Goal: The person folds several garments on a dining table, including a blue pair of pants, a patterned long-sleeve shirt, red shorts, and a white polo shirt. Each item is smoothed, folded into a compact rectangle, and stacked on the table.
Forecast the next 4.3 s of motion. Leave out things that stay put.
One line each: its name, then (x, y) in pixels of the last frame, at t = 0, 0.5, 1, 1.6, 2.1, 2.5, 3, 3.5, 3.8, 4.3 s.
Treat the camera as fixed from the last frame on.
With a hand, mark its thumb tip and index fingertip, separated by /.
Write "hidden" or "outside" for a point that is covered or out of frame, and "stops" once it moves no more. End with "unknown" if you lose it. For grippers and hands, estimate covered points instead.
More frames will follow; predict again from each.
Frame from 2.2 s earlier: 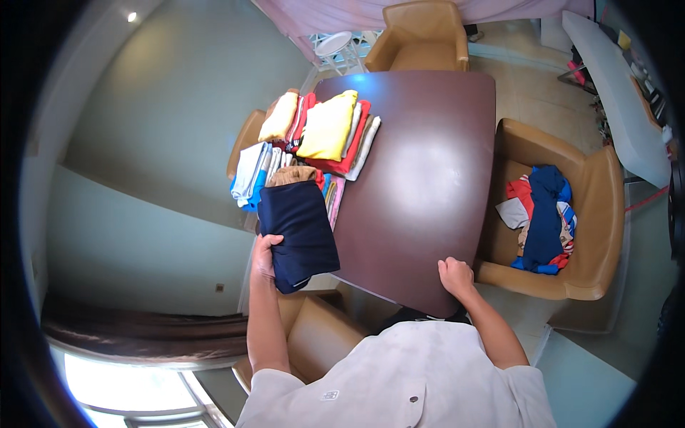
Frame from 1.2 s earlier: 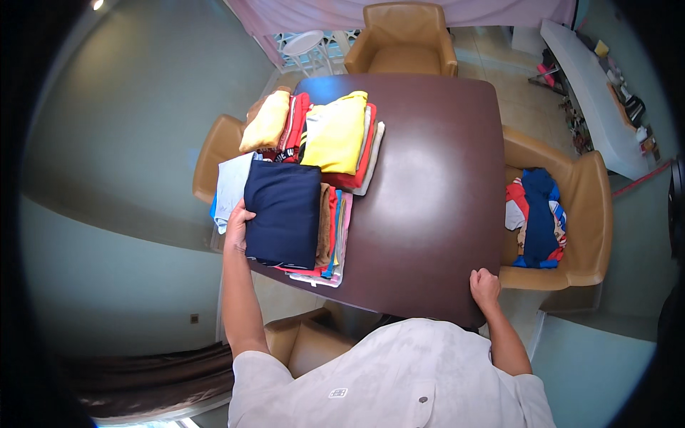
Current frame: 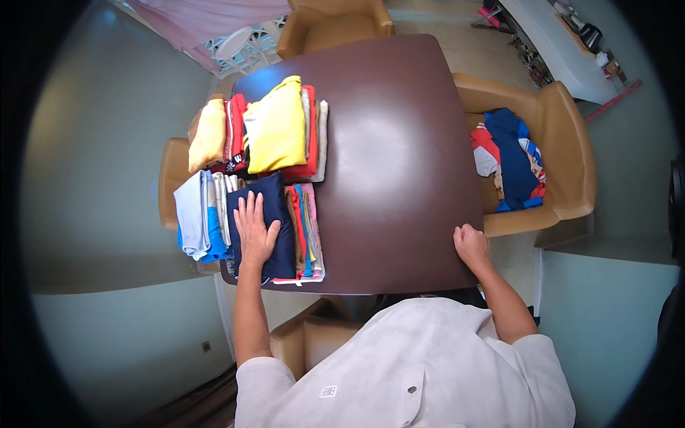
blue pants: (513, 158) (513, 158) (513, 158) (514, 154) (506, 149) (496, 146) (503, 160) (549, 155) (576, 171) (541, 163)
left hand: (279, 221)/(258, 195) (269, 218)/(251, 192) (411, 199)/(397, 179) (426, 172)/(408, 154) (425, 168)/(408, 146) (425, 168)/(408, 146) (424, 166)/(408, 145) (419, 162)/(405, 142) (429, 165)/(411, 151) (525, 206)/(505, 171)
right hand: (458, 228)/(464, 237) (453, 236)/(459, 240) (459, 235)/(458, 242) (515, 197)/(521, 194) (501, 172)/(510, 170) (483, 181)/(489, 184) (505, 192)/(496, 188) (553, 178)/(536, 165) (580, 196)/(565, 177) (545, 157)/(533, 138)

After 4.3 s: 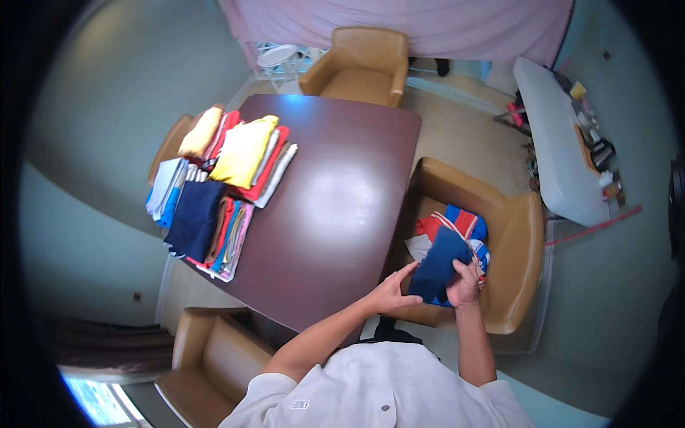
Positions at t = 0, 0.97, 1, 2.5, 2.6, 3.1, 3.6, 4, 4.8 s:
blue pants: (439, 265) (310, 232) (308, 231) (323, 243) (322, 246) (323, 246) (317, 258) (327, 257) (318, 269)
left hand: (419, 301)/(416, 262) (299, 299)/(286, 289) (302, 296)/(288, 284) (296, 297)/(301, 296) (294, 302)/(300, 303) (301, 301)/(304, 300) (305, 302)/(299, 295) (322, 315)/(317, 306) (290, 318)/(289, 315)
right hand: (455, 262)/(454, 240) (420, 335)/(425, 333) (422, 335)/(426, 333) (354, 299)/(359, 292) (353, 298)/(364, 292) (357, 297)/(363, 298) (326, 326)/(334, 324) (321, 335)/(323, 337) (324, 240)/(325, 246)

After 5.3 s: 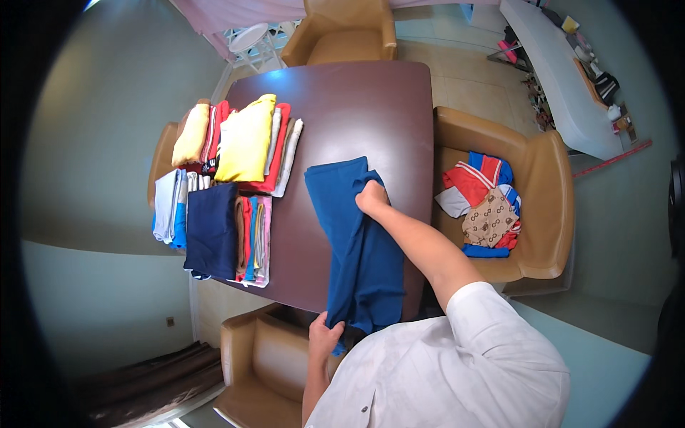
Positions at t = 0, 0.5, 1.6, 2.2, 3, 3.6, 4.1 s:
blue pants: (358, 248) (358, 242) (371, 240) (369, 242) (348, 244) (373, 238) (376, 243)
left hand: (342, 322)/(338, 313) (306, 308)/(305, 309) (319, 319)/(317, 306) (288, 311)/(286, 298) (273, 306)/(270, 291) (342, 319)/(338, 310) (362, 323)/(354, 316)
right hand: (362, 195)/(367, 194) (354, 160)/(352, 162) (391, 164)/(388, 164) (388, 154)/(388, 155) (376, 134)/(373, 134) (424, 181)/(422, 179) (433, 187)/(440, 193)

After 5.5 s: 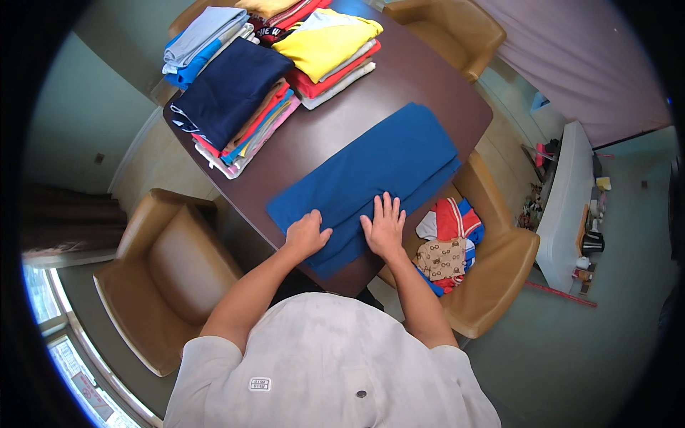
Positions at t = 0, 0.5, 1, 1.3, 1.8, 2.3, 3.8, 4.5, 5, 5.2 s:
blue pants: (366, 187) (371, 191) (376, 193) (370, 194) (371, 193) (365, 202) (358, 237) (361, 228) (349, 237) (345, 239)
left hand: (328, 231)/(317, 222) (307, 243)/(308, 232) (303, 229)/(294, 221) (301, 221)/(305, 224) (302, 218)/(306, 226) (288, 230)/(297, 237) (304, 220)/(314, 227) (340, 203)/(342, 201) (310, 237)/(313, 239) (303, 240)/(307, 241)
right hand: (363, 218)/(379, 197) (337, 266)/(336, 243) (341, 273)/(345, 251) (335, 281)/(344, 250) (342, 268)/(343, 250) (347, 264)/(342, 262) (340, 305)/(325, 293) (400, 224)/(389, 221) (374, 249)/(373, 242) (369, 257)/(367, 247)

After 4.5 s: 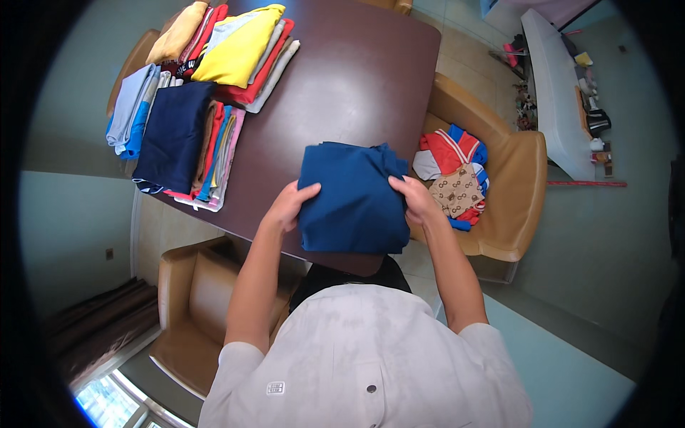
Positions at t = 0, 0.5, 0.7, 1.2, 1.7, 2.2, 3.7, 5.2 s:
blue pants: (353, 199) (349, 212) (347, 215) (345, 218) (312, 207) (309, 208) (322, 204) (326, 218)
left hand: (320, 185)/(325, 182) (312, 229)/(317, 229) (307, 234)/(312, 234) (306, 251)/(302, 247) (266, 232)/(252, 221) (316, 246)/(303, 222) (282, 221)/(269, 218) (284, 217)/(271, 218)
right hand: (389, 179)/(378, 179) (379, 213)/(376, 206) (376, 222)/(372, 214) (371, 240)/(374, 235) (378, 199)/(377, 197) (359, 186)/(364, 178) (361, 231)/(373, 201) (357, 176)/(352, 148)

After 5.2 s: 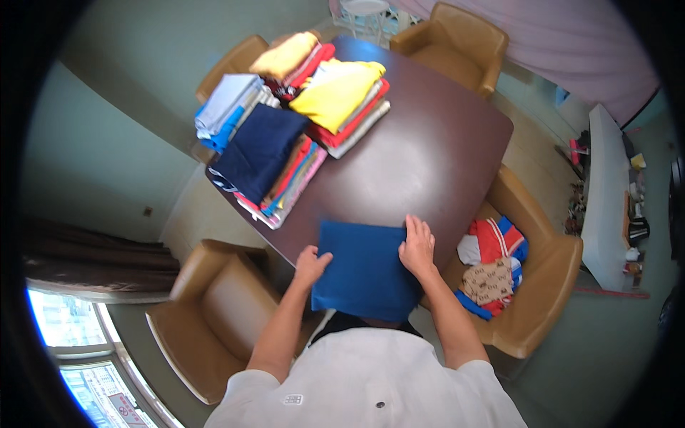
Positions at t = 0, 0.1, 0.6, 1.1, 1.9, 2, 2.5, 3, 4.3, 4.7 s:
blue pants: (367, 270) (367, 269) (369, 273) (370, 277) (369, 275) (367, 274) (365, 275) (375, 220) (381, 267) (385, 263)
left hand: (329, 256)/(317, 251) (330, 252)/(321, 252) (332, 254)/(324, 236) (368, 248)/(374, 232) (364, 240)/(362, 231) (363, 239)/(360, 230) (331, 242)/(315, 227) (322, 215)/(323, 207) (332, 304)/(361, 279) (338, 297)/(360, 279)
right hand: (406, 242)/(410, 216) (402, 239)/(400, 225) (407, 248)/(413, 239) (402, 257)/(407, 252) (406, 247)/(413, 242) (407, 247)/(415, 241) (406, 256)/(418, 242) (423, 229)/(429, 221) (429, 298)/(424, 287) (435, 295)/(431, 282)

